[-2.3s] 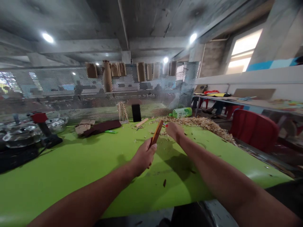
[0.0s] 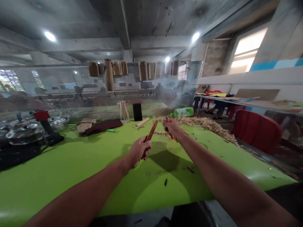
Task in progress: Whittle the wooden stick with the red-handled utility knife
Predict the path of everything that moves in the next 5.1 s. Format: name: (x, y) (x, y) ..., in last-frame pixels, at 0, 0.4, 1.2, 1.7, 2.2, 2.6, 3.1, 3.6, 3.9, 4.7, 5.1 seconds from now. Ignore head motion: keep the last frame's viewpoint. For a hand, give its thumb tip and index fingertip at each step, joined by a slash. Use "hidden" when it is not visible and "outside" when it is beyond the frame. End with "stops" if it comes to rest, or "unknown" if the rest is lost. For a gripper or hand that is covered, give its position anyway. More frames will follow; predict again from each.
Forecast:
brown wooden stick: (149, 137) (147, 134) (132, 128) (141, 132) (144, 133) (150, 137) (146, 137) (144, 133) (146, 135) (143, 134) (143, 133)
red-handled utility knife: (169, 126) (166, 127) (154, 134) (151, 135) (152, 133) (162, 127) (166, 123) (153, 134) (156, 130) (157, 130) (152, 135)
left hand: (152, 142)/(153, 140) (141, 131)/(142, 130) (139, 131)/(137, 131) (146, 138)/(143, 135) (149, 139)/(146, 137) (153, 143)/(153, 140) (151, 142)/(149, 140) (148, 138)/(146, 138) (150, 139)/(149, 139) (147, 141)/(145, 139) (148, 138)/(146, 138)
right hand: (162, 121)/(162, 124) (157, 124)/(161, 127) (145, 132)/(148, 138) (153, 137)/(151, 138) (154, 134)/(154, 135) (163, 128)/(162, 129) (168, 126)/(166, 125) (154, 135)/(153, 136) (157, 132)/(157, 133) (158, 132)/(156, 133) (154, 135)/(153, 137)

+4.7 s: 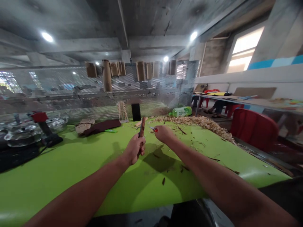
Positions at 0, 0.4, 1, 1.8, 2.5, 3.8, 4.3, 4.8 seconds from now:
brown wooden stick: (142, 134) (142, 133) (144, 135) (161, 144) (145, 135) (150, 136) (144, 134) (142, 133)
red-handled utility knife: (156, 130) (150, 135) (153, 132) (184, 120) (157, 127) (168, 123) (160, 126) (153, 132)
left hand: (146, 140)/(143, 139) (146, 138)/(145, 138) (148, 139)/(147, 140) (161, 153)/(160, 150) (149, 140)/(147, 141) (152, 140)/(153, 140) (144, 135)/(147, 139) (146, 135)/(144, 139)
right hand: (156, 132)/(155, 132) (153, 135)/(152, 137) (154, 131)/(154, 133) (179, 121)/(180, 123) (158, 129)/(157, 129) (166, 124)/(165, 125) (157, 127)/(155, 127) (153, 133)/(152, 135)

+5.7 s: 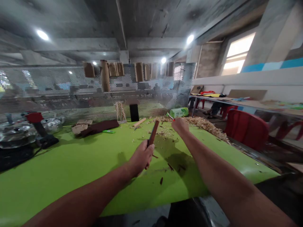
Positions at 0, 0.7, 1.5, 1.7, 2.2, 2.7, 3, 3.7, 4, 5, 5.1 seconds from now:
brown wooden stick: (152, 139) (143, 135) (141, 135) (141, 135) (143, 135) (163, 148) (145, 136) (145, 137) (161, 148) (141, 134) (142, 135)
red-handled utility knife: (173, 120) (154, 129) (158, 128) (152, 131) (152, 130) (174, 121) (162, 124) (156, 127) (166, 122) (151, 132) (152, 130)
left hand: (155, 147)/(155, 148) (147, 139)/(146, 142) (145, 140)/(143, 142) (145, 139)/(143, 139) (146, 140)/(146, 143) (159, 150)/(159, 149) (148, 139)/(147, 143) (147, 140)/(147, 143) (160, 152)/(159, 153) (145, 137)/(144, 141) (145, 138)/(145, 141)
right hand: (172, 121)/(172, 122) (155, 130)/(154, 131) (157, 130)/(155, 129) (153, 133)/(151, 134) (154, 130)/(154, 132) (173, 125)/(172, 126) (162, 127)/(161, 126) (157, 128)/(156, 129) (168, 126)/(167, 126) (153, 132)/(152, 134) (154, 131)/(153, 132)

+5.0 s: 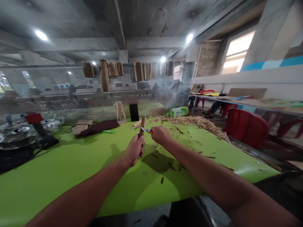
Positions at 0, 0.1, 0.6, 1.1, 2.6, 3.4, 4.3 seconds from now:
brown wooden stick: (142, 134) (143, 135) (150, 137) (146, 131) (127, 130) (140, 132) (167, 152)
red-handled utility knife: (151, 132) (153, 130) (170, 121) (161, 125) (154, 131) (149, 134) (174, 120)
left hand: (145, 137)/(144, 140) (146, 137)/(145, 141) (153, 143)/(154, 143) (146, 140)/(146, 136) (142, 131)/(141, 129) (144, 137)/(143, 136) (161, 150)/(159, 148)
right hand: (153, 132)/(152, 133) (154, 131)/(154, 132) (168, 122)/(167, 125) (154, 123)/(153, 121) (144, 127)/(147, 130) (151, 135)/(149, 137) (172, 124)/(172, 125)

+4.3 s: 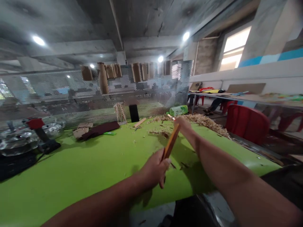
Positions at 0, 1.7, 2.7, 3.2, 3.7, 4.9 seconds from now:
brown wooden stick: (168, 151) (151, 139) (144, 136) (146, 137) (146, 138) (179, 173)
red-handled utility knife: (174, 120) (171, 120) (151, 132) (153, 131) (164, 122) hidden
left hand: (161, 150)/(160, 148) (156, 147)/(157, 147) (148, 140)/(146, 142) (150, 141)/(148, 143) (149, 141)/(150, 142) (170, 166)/(167, 161)
right hand: (172, 124)/(172, 125) (171, 123)/(171, 124) (153, 132)/(153, 133) (154, 131)/(154, 132) (166, 125)/(165, 126) unknown

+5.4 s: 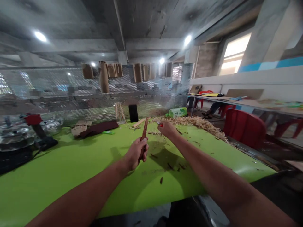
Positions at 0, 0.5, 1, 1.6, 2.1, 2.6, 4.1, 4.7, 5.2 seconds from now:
brown wooden stick: (144, 136) (142, 135) (144, 137) (146, 138) (147, 141) (149, 134) (143, 135) (140, 139) (138, 142)
red-handled utility knife: (161, 125) (151, 134) (153, 132) (160, 126) (157, 127) (170, 127) (157, 130) (154, 133) (151, 139)
left hand: (147, 140)/(148, 141) (145, 138)/(144, 141) (147, 141)/(148, 143) (148, 142)/(150, 141) (150, 144)/(151, 145) (150, 141)/(153, 140) (142, 138)/(141, 136) (139, 139)/(139, 137) (140, 140)/(140, 139)
right hand: (159, 128)/(159, 128) (151, 135)/(151, 136) (154, 130)/(155, 132) (160, 127)/(159, 128) (158, 129)/(157, 130) (165, 118)/(161, 121) (152, 141)/(145, 133) (145, 148)/(142, 140) (141, 153)/(138, 146)

